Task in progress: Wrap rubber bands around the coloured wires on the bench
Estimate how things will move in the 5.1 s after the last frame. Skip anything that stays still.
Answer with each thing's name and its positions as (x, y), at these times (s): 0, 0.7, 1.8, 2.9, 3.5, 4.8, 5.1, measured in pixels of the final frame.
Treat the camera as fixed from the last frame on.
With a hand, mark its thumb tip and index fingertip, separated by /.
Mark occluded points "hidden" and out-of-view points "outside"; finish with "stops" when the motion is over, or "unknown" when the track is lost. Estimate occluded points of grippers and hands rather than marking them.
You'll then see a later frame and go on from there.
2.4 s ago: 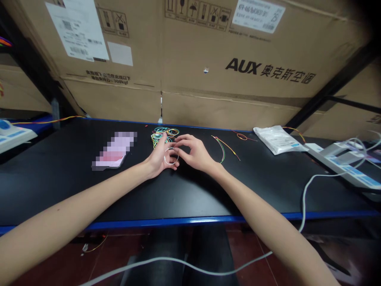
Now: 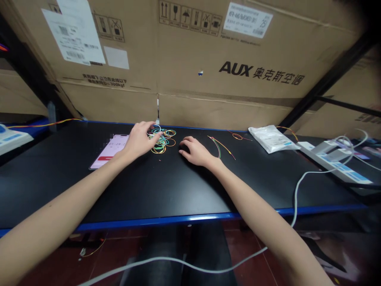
left hand: (162, 134)/(158, 126) (162, 139)/(160, 132) (153, 145)/(151, 137) (160, 138)/(158, 131) (161, 139)/(158, 136) (185, 175)/(187, 164) (185, 175)/(187, 164)
right hand: (181, 152)/(179, 147) (180, 153)/(178, 148) (180, 154)/(178, 147) (179, 154)/(178, 147) (180, 152)/(179, 146) (205, 140)/(205, 142) (205, 139)/(204, 140)

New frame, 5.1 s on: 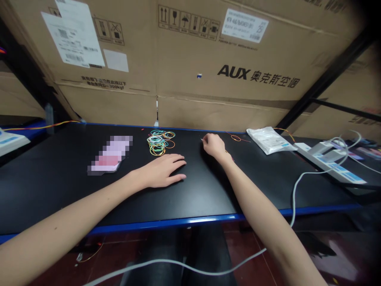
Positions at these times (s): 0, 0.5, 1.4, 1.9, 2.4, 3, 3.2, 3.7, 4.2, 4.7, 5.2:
pink wire: hidden (196, 147) (179, 152) (181, 152) (185, 143) (180, 145) (176, 137) (173, 143) (179, 148) (178, 148) (174, 147)
left hand: (185, 177)/(187, 166) (184, 165)/(186, 160) (181, 155)/(182, 162) (186, 153)/(182, 164) (167, 135)/(181, 142) (168, 136)/(175, 137) (162, 130)/(170, 131) (160, 129)/(169, 131) (170, 139)/(177, 143) (167, 137)/(175, 142) (162, 132)/(172, 134)
right hand: (204, 140)/(203, 141) (193, 130)/(195, 132) (184, 131)/(184, 134) (189, 128)/(188, 130) (197, 127)/(196, 126) (192, 128)/(190, 130) (190, 132)/(188, 132) (186, 137)/(183, 136) (189, 133)/(185, 131) (190, 132)/(185, 130) (186, 136)/(181, 136)

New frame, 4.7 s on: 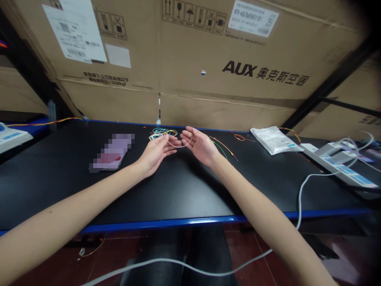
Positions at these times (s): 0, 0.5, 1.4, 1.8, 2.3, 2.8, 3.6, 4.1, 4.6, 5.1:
left hand: (169, 135)/(177, 140) (164, 130)/(174, 132) (169, 134)/(176, 137) (167, 136)/(178, 135) (174, 135)/(176, 137) (176, 137)/(177, 139) (176, 138)/(176, 140) (172, 140)/(177, 142) (170, 146)/(173, 146) (169, 150)/(172, 152)
right hand: (193, 130)/(188, 128) (189, 135)/(184, 134) (185, 136)/(181, 136) (183, 136)/(179, 138) (188, 131)/(187, 131) (186, 132)/(184, 132) (186, 132)/(184, 133) (179, 140)/(177, 136) (183, 141)/(175, 139) (182, 145)/(176, 145)

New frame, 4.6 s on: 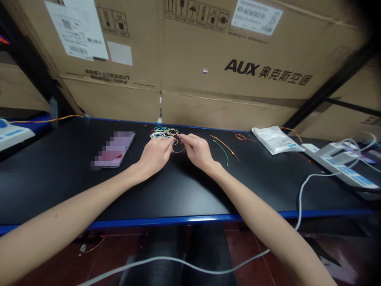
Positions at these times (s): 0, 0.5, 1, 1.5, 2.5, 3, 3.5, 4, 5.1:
pink wire: (178, 146) (177, 149) (177, 151) (176, 152) (177, 154) (176, 154) (177, 154) (182, 150) (182, 157)
left hand: (171, 144)/(174, 145) (170, 149)/(173, 150) (168, 149)/(171, 153) (168, 150)/(173, 153) (171, 151)/(174, 154) (169, 150)/(172, 153) (171, 151)/(173, 153) (180, 157)/(179, 148) (168, 139)/(168, 138)
right hand: (184, 140)/(176, 137) (183, 143)/(177, 144) (184, 148)/(179, 150) (185, 149)/(178, 151) (180, 149)/(177, 150) (179, 149)/(177, 148) (180, 148)/(179, 152) (185, 144)/(183, 147) (175, 152)/(172, 150)

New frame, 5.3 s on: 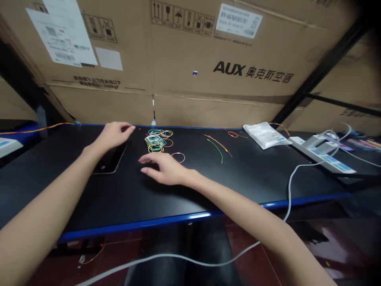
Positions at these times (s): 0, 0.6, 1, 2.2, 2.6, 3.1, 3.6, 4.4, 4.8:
pink wire: (178, 158) (178, 158) (178, 158) (178, 158) (178, 158) (178, 158) (177, 158) (175, 153) (173, 151)
left hand: (136, 131)/(134, 133) (109, 121)/(122, 130) (114, 122)/(124, 132) (106, 121)/(118, 127) (106, 121)/(118, 127) (118, 126)/(122, 129) (171, 150)/(172, 152) (170, 150)/(167, 160) (168, 149)/(167, 153)
right hand: (141, 170)/(138, 163) (93, 165)/(128, 141) (93, 166)/(129, 142) (97, 162)/(129, 142) (93, 169)/(131, 142) (132, 143)/(128, 144) (178, 154)/(175, 154) (175, 147)/(173, 149) (175, 147)/(172, 149)

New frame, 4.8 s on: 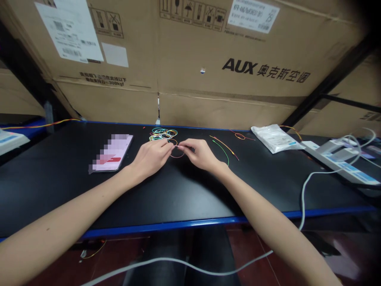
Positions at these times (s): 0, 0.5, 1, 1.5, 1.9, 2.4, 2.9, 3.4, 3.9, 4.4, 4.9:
left hand: (172, 149)/(171, 154) (177, 149)/(175, 158) (179, 157)/(178, 144) (179, 156)/(180, 143) (178, 154)/(179, 141) (177, 155)/(179, 143) (179, 156)/(179, 144) stops
right hand: (180, 147)/(176, 149) (181, 147)/(179, 148) (182, 145)/(182, 146) (183, 144)/(180, 148) (182, 143)/(182, 143) (182, 144)/(181, 147) (182, 144)/(182, 147) (183, 145)/(183, 145) (183, 146)/(181, 149) (183, 146)/(182, 148) (182, 147)/(182, 145)

